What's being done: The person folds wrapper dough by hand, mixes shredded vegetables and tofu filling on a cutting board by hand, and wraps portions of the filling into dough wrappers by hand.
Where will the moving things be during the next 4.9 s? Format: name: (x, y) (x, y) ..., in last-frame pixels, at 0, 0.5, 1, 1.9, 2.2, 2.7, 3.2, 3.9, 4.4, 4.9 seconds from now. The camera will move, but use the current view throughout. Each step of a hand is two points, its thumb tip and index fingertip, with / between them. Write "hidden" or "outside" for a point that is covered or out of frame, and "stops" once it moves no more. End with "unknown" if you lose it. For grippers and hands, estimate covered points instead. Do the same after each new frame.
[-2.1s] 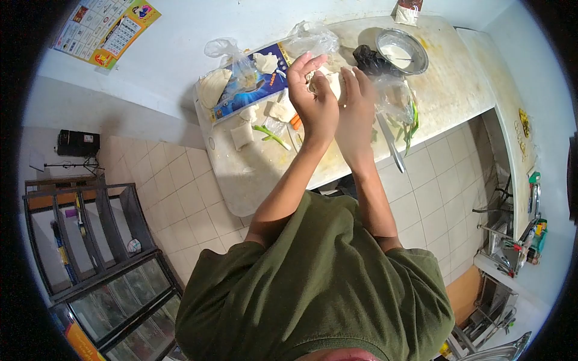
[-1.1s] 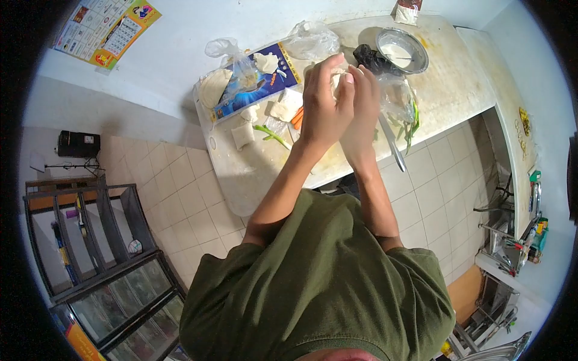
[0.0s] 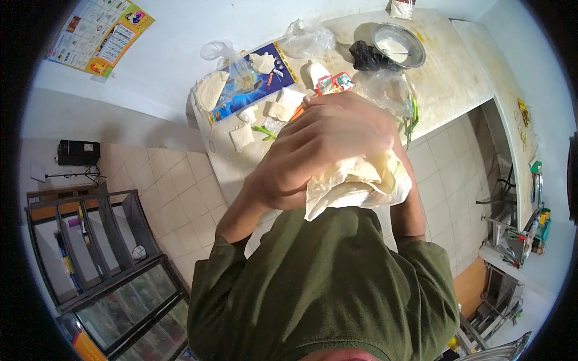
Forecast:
torn dough wrapper with vegetable filling: (358, 179) (350, 216) (347, 190) (353, 195) (360, 200) (349, 194) (278, 131) (255, 143) (265, 150) (278, 158)
left hand: (369, 192)/(379, 143) (362, 200)/(373, 192) (372, 216)/(383, 206) (376, 234)/(346, 148) (346, 212)/(300, 168) (329, 179)/(303, 171) (306, 149)/(273, 118) (251, 154)/(237, 126) (257, 160)/(248, 126) (257, 161)/(264, 126)
right hand: (334, 148)/(320, 109) (328, 174)/(312, 143) (335, 178)/(321, 147) (344, 184)/(334, 152) (344, 183)/(336, 145) (330, 169)/(328, 125) (294, 136)/(308, 84) (290, 146)/(288, 118) (320, 122)/(300, 127) (331, 120)/(304, 137)

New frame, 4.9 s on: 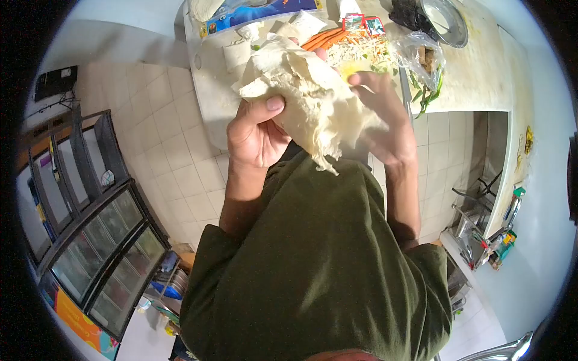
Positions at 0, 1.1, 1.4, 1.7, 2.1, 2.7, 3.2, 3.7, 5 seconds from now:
torn dough wrapper with vegetable filling: (305, 97) (327, 108) (321, 106) (313, 98) (310, 99) (313, 95) (313, 98) (331, 110) (257, 99)
left hand: (276, 97)/(293, 47) (328, 125)/(328, 91) (331, 125)/(327, 86) (321, 103)/(311, 73) (300, 102)/(304, 68) (308, 90)/(306, 64) (304, 86)/(304, 67) (349, 132)/(337, 86) (237, 88)/(253, 86)
right hand: (396, 73)/(348, 79) (347, 95)/(323, 91) (343, 98)/(321, 91) (348, 91)/(323, 88) (352, 92)/(329, 88) (339, 91)/(332, 87) (356, 93)/(332, 90) (354, 90)/(331, 83) (268, 96)/(269, 95)

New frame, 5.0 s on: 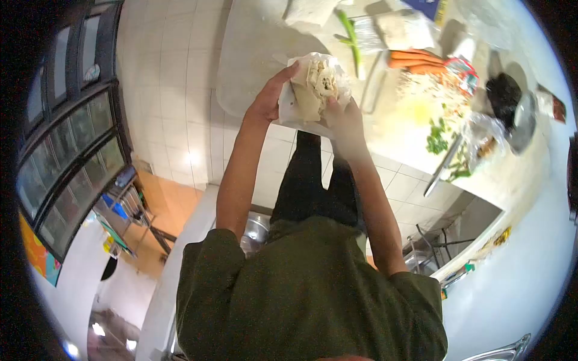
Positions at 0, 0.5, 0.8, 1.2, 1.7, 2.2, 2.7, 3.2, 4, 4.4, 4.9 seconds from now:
torn dough wrapper with vegetable filling: (313, 88) (300, 79) (299, 78) (301, 77) (298, 77) (296, 80) (298, 78) (299, 79) (297, 80) (300, 84) (303, 83)
left hand: (297, 61)/(316, 65) (281, 73)/(269, 60) (304, 93)/(277, 82) (299, 80)/(278, 81) (310, 87)/(290, 82) (289, 90)/(284, 84) (293, 83)/(278, 82) (289, 86)/(283, 88) (288, 107)/(286, 102) (279, 108)/(273, 103) (303, 107)/(294, 98)
right hand: (330, 96)/(328, 89) (330, 97)/(334, 95) (340, 81)/(342, 73) (331, 71)/(334, 63) (314, 89)/(317, 76) (310, 92)/(315, 79) (317, 86)/(319, 81) (310, 83)/(319, 80) (305, 93)/(316, 80) (322, 89)/(329, 77) (322, 86)/(335, 77)

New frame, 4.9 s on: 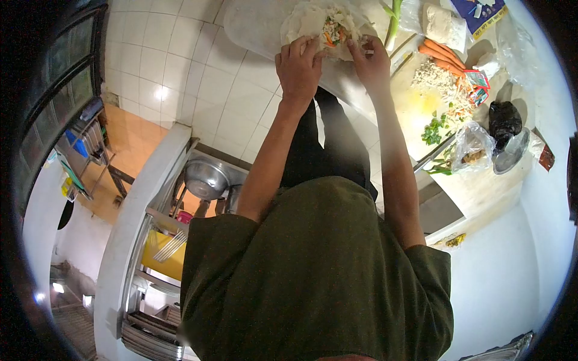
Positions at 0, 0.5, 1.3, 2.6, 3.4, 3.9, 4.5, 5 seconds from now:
torn dough wrapper with vegetable filling: (331, 32) (328, 34) (332, 32) (329, 33) (331, 35) (331, 32) (319, 29) (321, 24)
left hand: (323, 55)/(316, 43) (319, 76)/(320, 64) (326, 90)/(324, 63) (299, 28)/(301, 20) (341, 21)/(339, 11) (328, 9)/(335, 6) (324, 11)/(335, 1) (324, 10)/(328, 6)
right hand: (349, 42)/(363, 38) (369, 66)/(380, 63) (365, 56)/(366, 53) (369, 29)/(384, 34) (347, 72)/(355, 69) (355, 85)/(365, 83) (344, 27)/(355, 13) (334, 32)/(341, 21)

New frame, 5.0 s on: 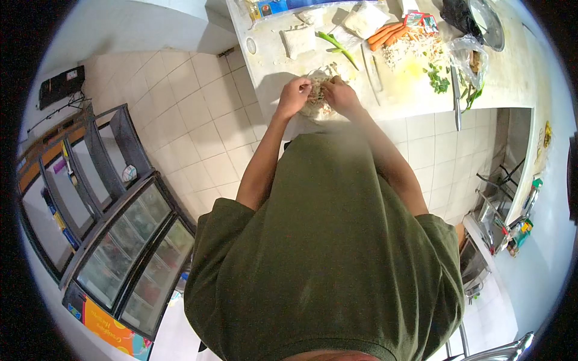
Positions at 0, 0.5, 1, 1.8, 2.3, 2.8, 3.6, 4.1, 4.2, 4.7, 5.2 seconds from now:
folded square dough parcel: (299, 41) (299, 41) (301, 40) (297, 38) (269, 37) stops
stack of round dough wrappers: hidden hidden outside hidden hidden outside outside outside outside (340, 42) (468, 104)
left hand: (310, 87)/(309, 82) (302, 72)/(294, 71) (298, 41)/(285, 38) (291, 43)/(285, 38) (263, 42)/(256, 40) outside outside outside outside (320, 43)/(310, 17) (478, 130)/(487, 91)
right hand: (326, 93)/(323, 83) (337, 94)/(344, 93) (321, 56)/(325, 50) (306, 37)/(309, 36) (278, 38)/(281, 38) (330, 61)/(335, 60) (379, 113)/(381, 116) (372, 63)/(372, 64) (351, 35)/(345, 36) (351, 27)/(328, 20) (453, 86)/(440, 67)

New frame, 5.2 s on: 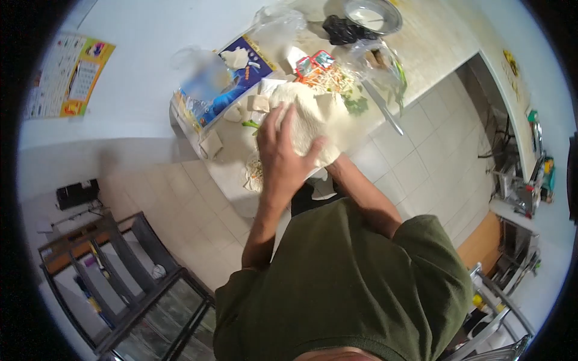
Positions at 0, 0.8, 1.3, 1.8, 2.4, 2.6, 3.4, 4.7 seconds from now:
stack of round dough wrappers: (312, 122) (336, 115) (317, 140) (324, 138) (317, 136) (307, 135) (335, 133) (354, 143)
single thin white wrapper: hidden (328, 93) (233, 138) (192, 193) (221, 156) (226, 158) (254, 169) (254, 169)
left hand: (323, 138)/(294, 105) (338, 120)/(334, 117) (187, 142)/(203, 121) (163, 206)/(170, 190) (202, 177)/(210, 168) (227, 189)/(231, 191) (360, 157)/(354, 151) (363, 156)/(360, 151)
right hand: (314, 113)/(293, 108) (327, 94)/(305, 91) (311, 112)/(285, 117) (321, 115)/(294, 123) (323, 113)/(299, 114) (311, 113)/(289, 115) (339, 125)/(319, 126) (352, 127)/(336, 134)

